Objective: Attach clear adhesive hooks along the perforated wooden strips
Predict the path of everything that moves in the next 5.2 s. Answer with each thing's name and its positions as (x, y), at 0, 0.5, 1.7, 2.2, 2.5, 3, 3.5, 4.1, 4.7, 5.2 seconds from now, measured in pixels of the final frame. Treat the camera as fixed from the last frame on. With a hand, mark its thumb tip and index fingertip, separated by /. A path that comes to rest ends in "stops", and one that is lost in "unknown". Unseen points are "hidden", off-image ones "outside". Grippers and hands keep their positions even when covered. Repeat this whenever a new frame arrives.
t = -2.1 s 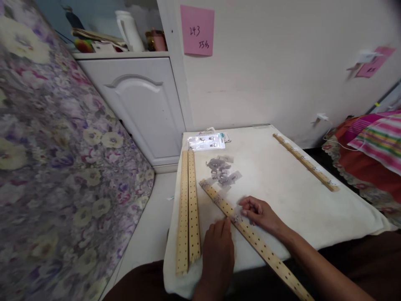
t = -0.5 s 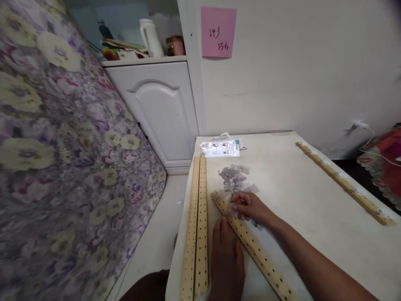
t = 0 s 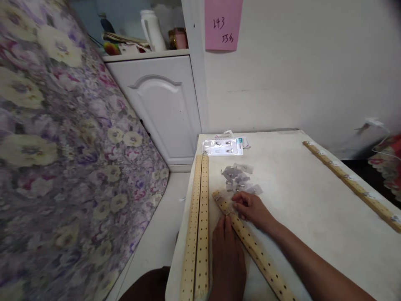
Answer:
clear adhesive hook: (262, 227) (262, 227) (262, 227) (262, 227) (262, 227) (263, 223) (264, 222) (252, 225) (242, 228) (243, 228)
left hand: (232, 240)/(230, 218) (231, 239)/(231, 217) (228, 239)/(229, 217) (228, 239)/(230, 218) (227, 239)/(230, 218) (228, 243)/(233, 222) (229, 243)/(235, 224) (229, 248)/(234, 229) (229, 253)/(237, 232) (230, 253)/(236, 232)
right hand: (235, 205)/(234, 203) (235, 204)/(235, 203) (234, 206)/(235, 203) (242, 202)/(239, 205) (252, 201)/(249, 203) (269, 225)/(260, 213) (272, 222)/(269, 216) (255, 216)/(253, 215) (244, 221)/(242, 218) (246, 223)/(243, 221)

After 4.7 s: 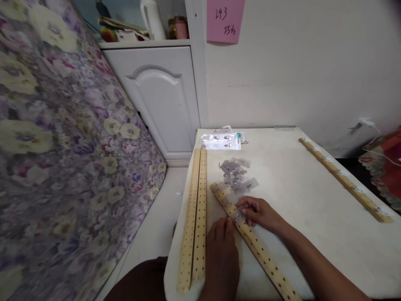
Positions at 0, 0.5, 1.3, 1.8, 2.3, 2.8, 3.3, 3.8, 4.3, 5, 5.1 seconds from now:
clear adhesive hook: (251, 183) (251, 183) (251, 183) (251, 183) (252, 182) (257, 185) (263, 206) (264, 230) (256, 237) stops
left hand: (225, 239)/(233, 220) (225, 239)/(232, 220) (226, 240)/(233, 220) (227, 240)/(234, 220) (228, 242)/(233, 220) (229, 241)/(234, 219) (234, 248)/(241, 232) (237, 252)/(246, 239) (236, 253)/(246, 242) (237, 256)/(249, 239) (237, 256)/(249, 238)
right hand: (240, 210)/(238, 208) (241, 212)/(239, 210) (241, 213)/(240, 211) (244, 210)/(241, 207) (256, 184)/(253, 177) (261, 187)/(261, 184) (271, 204)/(269, 208) (267, 225)/(260, 222) (262, 226)/(256, 223) (257, 231)/(256, 225) (257, 231)/(256, 225)

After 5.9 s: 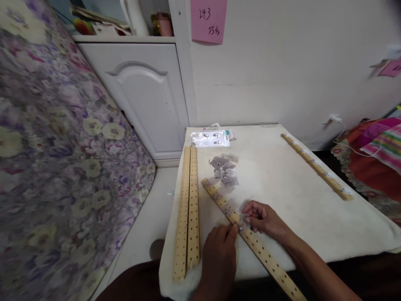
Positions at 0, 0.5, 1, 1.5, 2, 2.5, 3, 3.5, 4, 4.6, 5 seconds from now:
clear adhesive hook: hidden hidden hidden hidden hidden hidden (231, 182) (232, 180) (244, 185) (256, 216) (250, 231)
left hand: (229, 242)/(238, 226) (228, 242)/(238, 227) (229, 239)/(238, 228) (225, 244)/(237, 233) (225, 242)/(236, 235) (224, 243)/(235, 237) (223, 243)/(235, 237) (226, 238)/(235, 233) (229, 235)/(236, 231) (233, 247)/(239, 237) (238, 260)/(246, 241)
right hand: (246, 220)/(246, 216) (245, 219)/(245, 215) (245, 220)/(245, 216) (263, 246)/(264, 241) (262, 258)/(261, 251) (251, 248)/(252, 243) (255, 224)/(256, 227) (236, 181)/(239, 183) (249, 184)/(248, 184) (262, 212)/(257, 206) (257, 228)/(254, 223)

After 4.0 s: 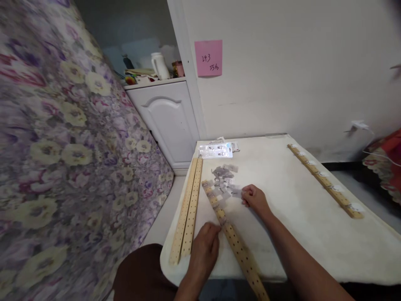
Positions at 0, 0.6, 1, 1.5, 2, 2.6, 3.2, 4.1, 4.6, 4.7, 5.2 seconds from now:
clear adhesive hook: (237, 193) (240, 221) (235, 233) (236, 236) stops
clear adhesive hook: hidden hidden (234, 188) (234, 188) (234, 188) (234, 188) (234, 188) (233, 189) (245, 197) (250, 202) (256, 257)
left hand: (216, 234)/(224, 232) (218, 244)/(224, 237) (222, 257)/(230, 241) (223, 258)/(231, 240) (223, 258)/(231, 240) (224, 255)/(232, 242) (221, 257)/(230, 243) (221, 257)/(229, 245) (220, 257)/(230, 245) (220, 258)/(230, 246) (225, 280)/(236, 264)
right hand: (242, 193)/(243, 192) (248, 218)/(246, 213) (243, 232)/(241, 228) (243, 236)/(242, 232) (243, 236)/(243, 233) (244, 236)/(243, 234) (244, 230)/(242, 227) (239, 188)/(241, 190) (249, 197)/(251, 195) (254, 203)/(256, 199) (260, 254)/(255, 247)

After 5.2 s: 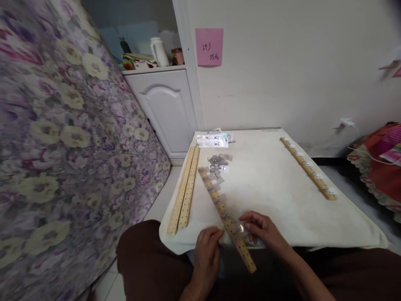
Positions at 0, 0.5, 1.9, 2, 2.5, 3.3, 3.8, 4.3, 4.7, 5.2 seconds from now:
clear adhesive hook: (242, 227) (234, 231) (234, 233) (234, 233) (235, 233) (237, 230) stops
clear adhesive hook: hidden hidden hidden hidden (223, 169) (223, 169) (223, 169) (222, 168) (244, 187) (252, 250)
left hand: (214, 246)/(225, 234) (216, 250)/(227, 233) (217, 249)/(229, 234) (218, 249)/(229, 234) (219, 248)/(230, 234) (216, 251)/(226, 234) (217, 246)/(225, 239) (218, 247)/(225, 239) (216, 250)/(227, 241) (239, 265)/(243, 256)
right hand: (245, 224)/(242, 221) (242, 227)/(237, 224) (241, 228)/(238, 228) (240, 228)/(238, 228) (239, 228)/(239, 228) (249, 217)/(249, 216) (234, 178)/(233, 177) (227, 171)/(230, 174) (250, 187)/(250, 187) (255, 248)/(251, 244)

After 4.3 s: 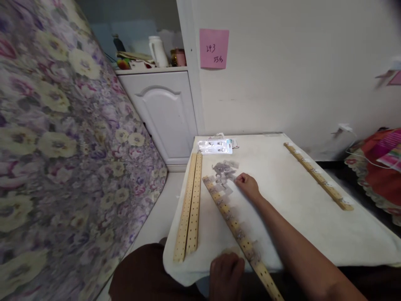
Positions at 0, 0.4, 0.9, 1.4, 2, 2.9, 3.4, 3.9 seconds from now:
clear adhesive hook: (231, 177) (259, 199) (281, 280) (279, 277) (278, 276) (277, 276) (277, 280) (277, 280)
left hand: (236, 274)/(243, 264) (235, 280)/(247, 268) outside/(267, 285) (272, 288)/(273, 285) (271, 286)/(273, 285) (273, 277)/(274, 285) (273, 276)/(274, 284) (270, 278)/(272, 284)
right hand: (236, 181)/(239, 183) (266, 200)/(265, 199) (284, 278)/(276, 270) (281, 273)/(275, 269) (281, 273)/(276, 270) (280, 273)/(275, 266) (288, 273)/(282, 264) outside/(280, 298)

